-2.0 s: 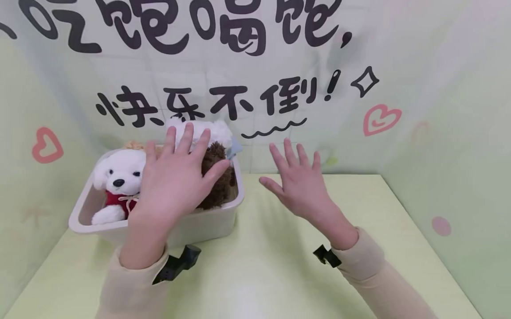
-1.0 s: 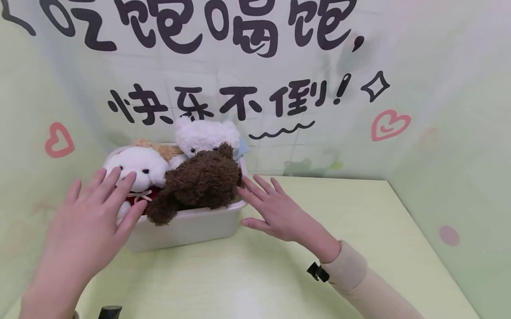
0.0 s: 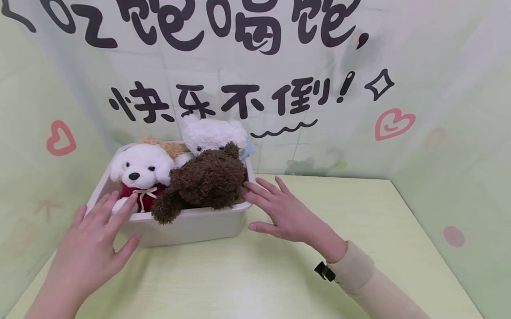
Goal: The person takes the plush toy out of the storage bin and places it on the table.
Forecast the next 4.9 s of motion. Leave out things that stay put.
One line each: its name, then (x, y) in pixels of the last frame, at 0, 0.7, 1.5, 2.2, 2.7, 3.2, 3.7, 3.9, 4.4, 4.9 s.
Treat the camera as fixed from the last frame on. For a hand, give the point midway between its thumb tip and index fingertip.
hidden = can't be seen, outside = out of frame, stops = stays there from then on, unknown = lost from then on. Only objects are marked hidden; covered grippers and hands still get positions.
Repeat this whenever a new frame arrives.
white plastic storage bin: (174, 217) (199, 210) (202, 206) stops
dark brown teddy bear: (206, 183) (206, 183) (206, 183) (206, 183) (206, 183) (206, 183) (206, 183) (206, 183) (226, 173) (235, 165)
left hand: (133, 215) (161, 208) (166, 205) stops

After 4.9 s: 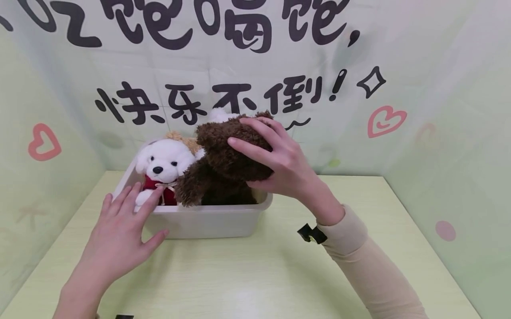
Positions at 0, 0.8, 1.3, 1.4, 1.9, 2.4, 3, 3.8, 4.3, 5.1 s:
dark brown teddy bear: (227, 167) (257, 146) (268, 129) (276, 126) (306, 132) (322, 138) (328, 163) (303, 181) (297, 185) (296, 193)
right hand: (230, 159) (259, 125) (284, 106) (291, 102) (313, 105) (338, 110) (331, 138) (295, 158) (286, 160) (284, 164)

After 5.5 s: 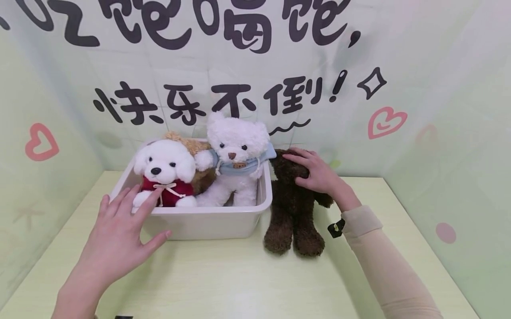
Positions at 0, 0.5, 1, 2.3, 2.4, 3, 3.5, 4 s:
right hand: (283, 166) (283, 165) (286, 163) (243, 152) (238, 152) (221, 152) stops

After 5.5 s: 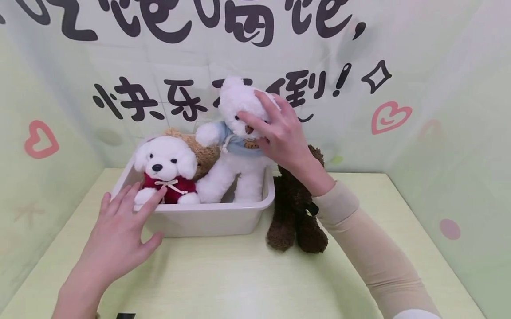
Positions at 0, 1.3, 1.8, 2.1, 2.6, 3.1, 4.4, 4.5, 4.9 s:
white teddy bear in blue hoodie: (244, 144) (269, 122) (298, 107) (316, 110) (336, 134) (353, 154) (370, 200) (368, 200) (361, 201)
right hand: (243, 122) (282, 97) (321, 85) (337, 86) (355, 111) (369, 131) (369, 173) (367, 175) (354, 175)

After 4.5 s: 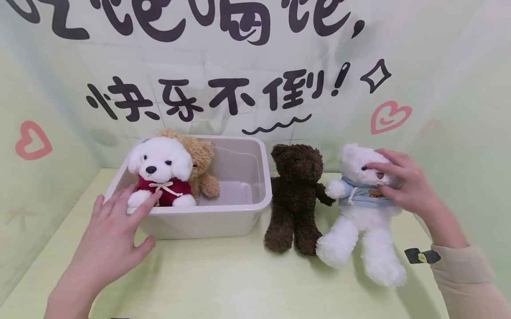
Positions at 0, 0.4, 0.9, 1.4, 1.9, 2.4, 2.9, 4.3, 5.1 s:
white teddy bear in blue hoodie: (366, 204) (362, 203) (358, 208) (352, 201) stops
right hand: (366, 177) (353, 176) (348, 181) (348, 178) (348, 176) (345, 171) (319, 165) (206, 171) (172, 170)

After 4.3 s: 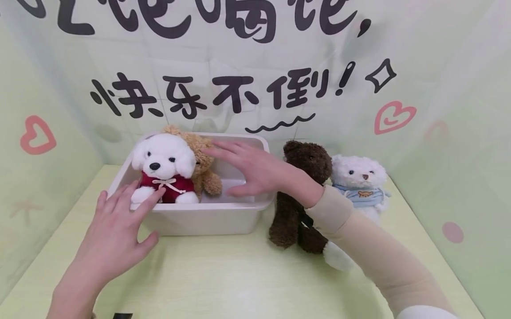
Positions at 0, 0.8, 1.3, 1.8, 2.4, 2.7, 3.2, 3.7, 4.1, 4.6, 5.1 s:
white plush dog in red hoodie: (164, 171) (164, 171) (164, 171) (164, 171) (161, 171) (162, 170) (165, 169) (168, 161) (173, 155) (186, 153) (195, 156)
right hand: (210, 169) (175, 167) (160, 168) (159, 170) (143, 167) (146, 170) (153, 164) (161, 150) (167, 139) (181, 135) (199, 137)

